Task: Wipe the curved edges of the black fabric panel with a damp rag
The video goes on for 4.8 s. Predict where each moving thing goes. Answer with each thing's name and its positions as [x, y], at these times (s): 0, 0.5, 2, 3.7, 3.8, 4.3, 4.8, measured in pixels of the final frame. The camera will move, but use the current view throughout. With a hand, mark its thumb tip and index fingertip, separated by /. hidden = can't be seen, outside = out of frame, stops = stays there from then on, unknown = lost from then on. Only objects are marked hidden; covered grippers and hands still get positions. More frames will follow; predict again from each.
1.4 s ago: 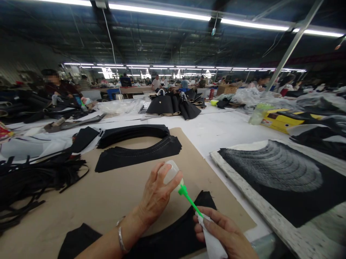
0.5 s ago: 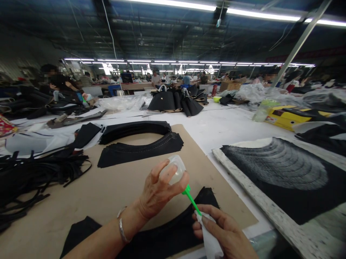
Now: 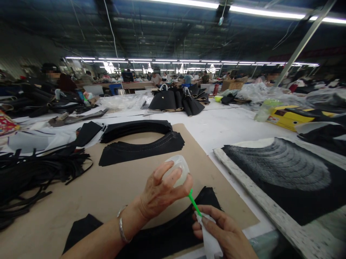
translucent squeeze bottle with green nozzle: [178, 172] [176, 172] [162, 173] stops
white rag: [209, 237] [207, 238] [232, 218] [187, 213] [170, 222] [125, 237] [141, 219]
left hand: [180, 177]/[191, 180] [179, 178]/[191, 182] [165, 179]/[161, 167] [126, 246]/[139, 227] [104, 249]/[120, 227] outside/[113, 234] [97, 258]/[115, 232]
right hand: [199, 213]/[194, 211] [196, 213]/[191, 212] [219, 193]/[219, 192] [182, 203]/[180, 194] [162, 207]/[163, 198] [119, 223]/[112, 230] [138, 219]/[134, 228]

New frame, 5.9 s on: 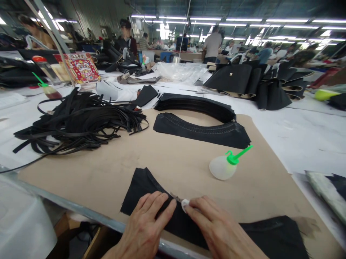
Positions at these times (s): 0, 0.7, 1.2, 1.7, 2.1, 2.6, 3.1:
white rag: [185, 205] [199, 212] [216, 213] [188, 201] [170, 194] [165, 177] [146, 166]
left hand: [160, 215]/[177, 203] [177, 225]/[191, 215] [192, 234]/[198, 220] [186, 223]/[192, 216] [174, 220]/[177, 207] [170, 211]/[176, 205] [170, 210]/[176, 205]
right hand: [208, 221]/[184, 212] [219, 228]/[195, 216] [235, 235]/[208, 221] unknown

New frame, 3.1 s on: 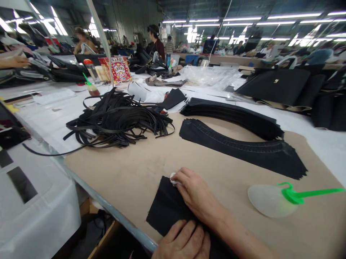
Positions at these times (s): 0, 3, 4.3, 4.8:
white rag: [174, 178] [206, 166] [209, 182] [204, 199]
curved black fabric panel: [181, 216] [181, 216] [189, 230] [191, 231]
right hand: [180, 183]/[173, 184] [203, 163]/[199, 159] [200, 176]/[197, 173] [197, 197]/[195, 201]

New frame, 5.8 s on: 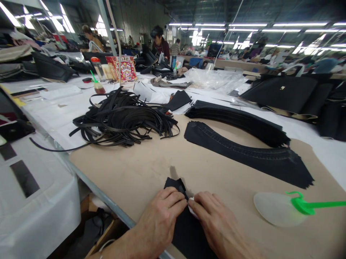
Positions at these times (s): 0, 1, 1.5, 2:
white rag: [192, 206] [239, 203] stops
left hand: [176, 208]/[193, 204] [178, 210]/[193, 205] [177, 209]/[192, 205] [176, 205]/[185, 203]
right hand: [203, 213]/[190, 212] [204, 227]/[197, 207] [201, 212]/[196, 211] [187, 190]/[183, 191]

